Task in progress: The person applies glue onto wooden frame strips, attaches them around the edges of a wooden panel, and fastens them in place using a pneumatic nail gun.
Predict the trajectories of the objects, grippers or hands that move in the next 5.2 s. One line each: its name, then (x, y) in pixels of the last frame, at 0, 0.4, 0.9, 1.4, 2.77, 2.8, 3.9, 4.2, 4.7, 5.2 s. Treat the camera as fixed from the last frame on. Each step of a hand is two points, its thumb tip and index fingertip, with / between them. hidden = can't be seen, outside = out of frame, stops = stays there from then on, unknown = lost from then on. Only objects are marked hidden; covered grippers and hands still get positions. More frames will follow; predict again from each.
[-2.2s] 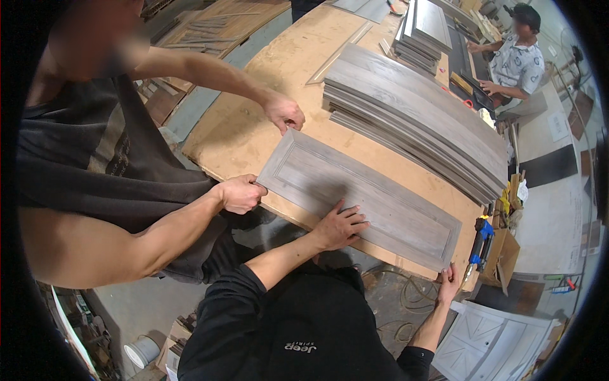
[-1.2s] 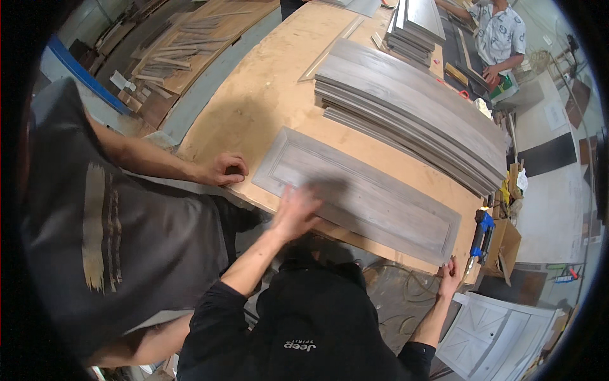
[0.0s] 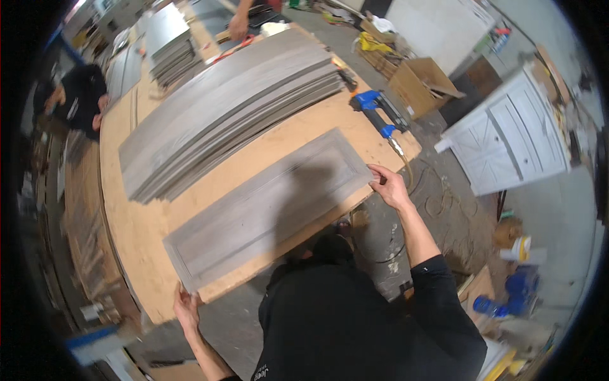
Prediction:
gray framed wooden panel: (268, 210) (286, 198) (297, 194) (304, 191) (277, 207) (275, 206) (269, 211) (270, 210) (271, 219) (281, 210)
left hand: (192, 293)/(177, 282) (228, 214)/(224, 199) (314, 140)/(312, 131) (320, 141)/(319, 140) (291, 227)/(290, 212) (291, 228)/(289, 213) (178, 261)/(181, 263) (178, 262)/(181, 264) (177, 270)/(181, 273) (179, 255)/(169, 250)
right hand: (374, 182)/(372, 165) (367, 203)/(372, 197) (357, 195)/(364, 190) (351, 197)/(365, 189) (369, 211)/(368, 206) (367, 214)/(366, 208) (354, 154)/(358, 142) (355, 156)/(358, 143) (345, 174)/(336, 173) (386, 154)/(391, 143)

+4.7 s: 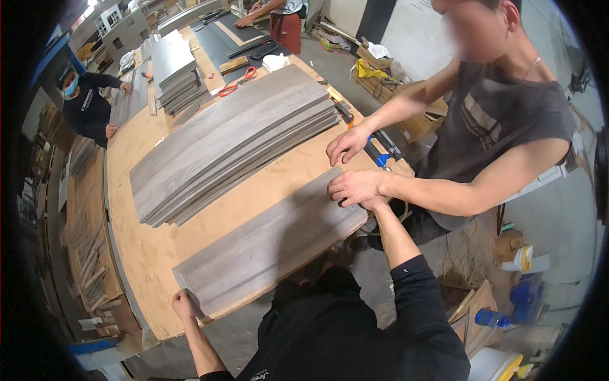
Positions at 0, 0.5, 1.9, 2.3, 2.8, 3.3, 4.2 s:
gray framed wooden panel: (274, 243) (287, 234) (313, 238) (325, 243) (321, 243) (330, 246) (333, 239)
blue pneumatic nail gun: hidden hidden (387, 272) (379, 275) (383, 258) (381, 261) (376, 245)
left hand: (183, 289)/(187, 292) (186, 275)/(176, 269) (357, 224)/(368, 200) (357, 214)/(366, 199) (351, 201)/(356, 191) (355, 214)/(362, 200) (350, 214)/(359, 201)
right hand: (343, 200)/(335, 200) (381, 180)/(386, 170) (378, 276)/(391, 268) (369, 280)/(384, 267) (375, 270)/(385, 246) (374, 274)/(380, 248) (368, 254)/(377, 232)

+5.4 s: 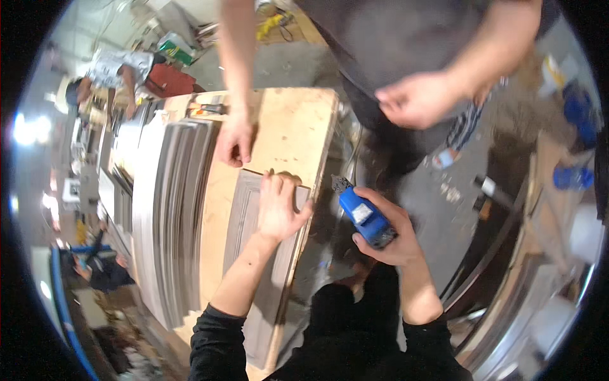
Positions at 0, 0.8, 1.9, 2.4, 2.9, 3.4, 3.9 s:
gray framed wooden panel: (265, 267) (255, 280) (254, 326) (253, 327) (249, 326) (256, 323) (259, 324)
blue pneumatic nail gun: (364, 215) (288, 127) (288, 127) (283, 123) (314, 124) (347, 269) (341, 272)
left hand: (308, 202)/(298, 181) (276, 348)/(259, 341) (313, 281)/(286, 274) (312, 281)/(289, 276) (313, 284)/(291, 280) (310, 289)/(289, 281) (307, 291)/(286, 283)
right hand: (358, 239)/(361, 191) (291, 186)/(284, 159) (337, 265)/(333, 254) (281, 154)/(271, 139) (302, 155)/(294, 96) (359, 286)/(334, 261) (353, 286)/(328, 268)

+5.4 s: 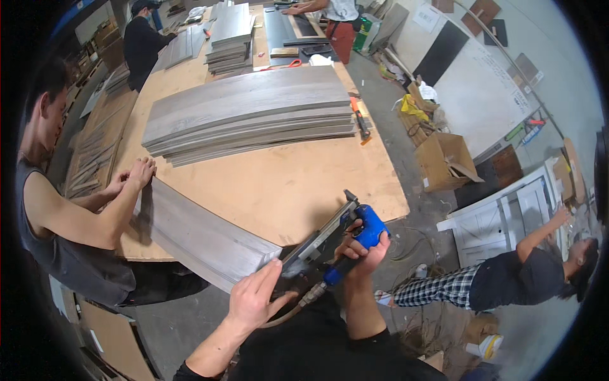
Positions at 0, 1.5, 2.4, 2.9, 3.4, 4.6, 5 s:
blue pneumatic nail gun: (344, 238) (418, 214) (387, 287) (383, 341) (356, 346) (307, 281) (303, 272)
copper-colored strip of nails: hidden (373, 172) (360, 269) (366, 332) (360, 334) hidden hidden
left hand: (290, 293)/(279, 263) (372, 178)/(372, 167) (346, 265)/(350, 256) (355, 331)/(360, 325) (349, 354)/(364, 336) (270, 252)/(271, 238) (267, 255)/(271, 241)
right hand: (386, 228)/(364, 213) (441, 213)/(432, 194) (419, 306)/(412, 264) (404, 364)/(413, 329) (388, 368)/(389, 342) (314, 291)/(312, 264) (309, 282)/(300, 257)

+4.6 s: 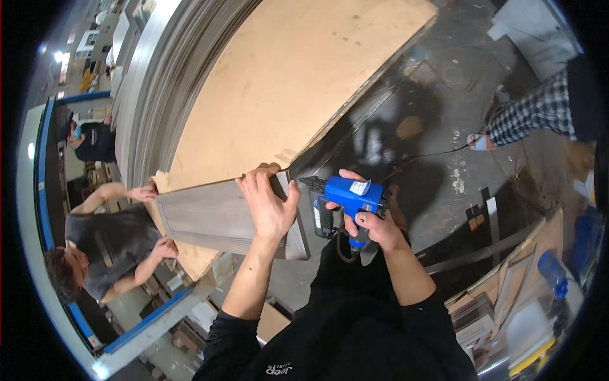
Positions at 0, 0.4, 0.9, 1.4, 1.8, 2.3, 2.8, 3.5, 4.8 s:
gray framed wooden panel: (221, 215) (223, 219) (220, 219) (229, 212) (229, 205) (240, 223) (237, 229) (242, 224) (213, 215)
blue pneumatic nail gun: (350, 198) (338, 184) (340, 185) (377, 256) (348, 287) (316, 288) (304, 277) (311, 285) (314, 25)
left hand: (289, 184)/(275, 169) (287, 190)/(276, 173) (290, 191)/(275, 173) (301, 256)/(303, 226) (297, 251)/(305, 236) (302, 245)/(310, 233) (299, 238)/(311, 232) (305, 243)/(314, 233) (276, 247)/(264, 249)
right hand: (360, 216)/(345, 168) (348, 203)/(326, 167) (349, 208)/(325, 167) (375, 281)/(380, 233) (338, 304)/(352, 266) (303, 300)/(328, 272) (289, 288)/(321, 263) (298, 297)/(331, 274) (265, 151)/(254, 135)

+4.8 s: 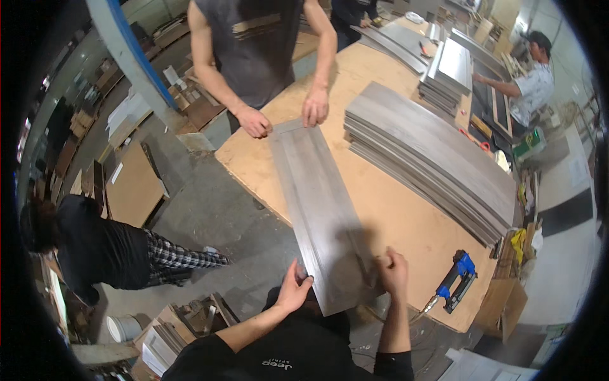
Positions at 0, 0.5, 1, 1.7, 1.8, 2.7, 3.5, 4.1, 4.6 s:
gray framed wooden panel: (322, 210) (314, 218) (268, 233) (294, 239) (305, 229) (321, 219) (336, 227) (338, 227) (343, 236)
left hand: (311, 277)/(295, 259) (302, 287)/(290, 267) (220, 282)/(222, 265) (230, 191)/(233, 194) (252, 170)/(249, 173) (361, 214)/(362, 209) (383, 223)/(384, 218) (388, 226)/(390, 222) (390, 221)/(393, 217)
right hand: (384, 259)/(392, 247) (354, 270)/(360, 265) (289, 243)/(287, 241) (318, 270)/(313, 266) (321, 261)/(315, 258) (360, 238)/(372, 234) (374, 291)/(383, 292) (378, 251)/(394, 254) (380, 252)/(397, 254)

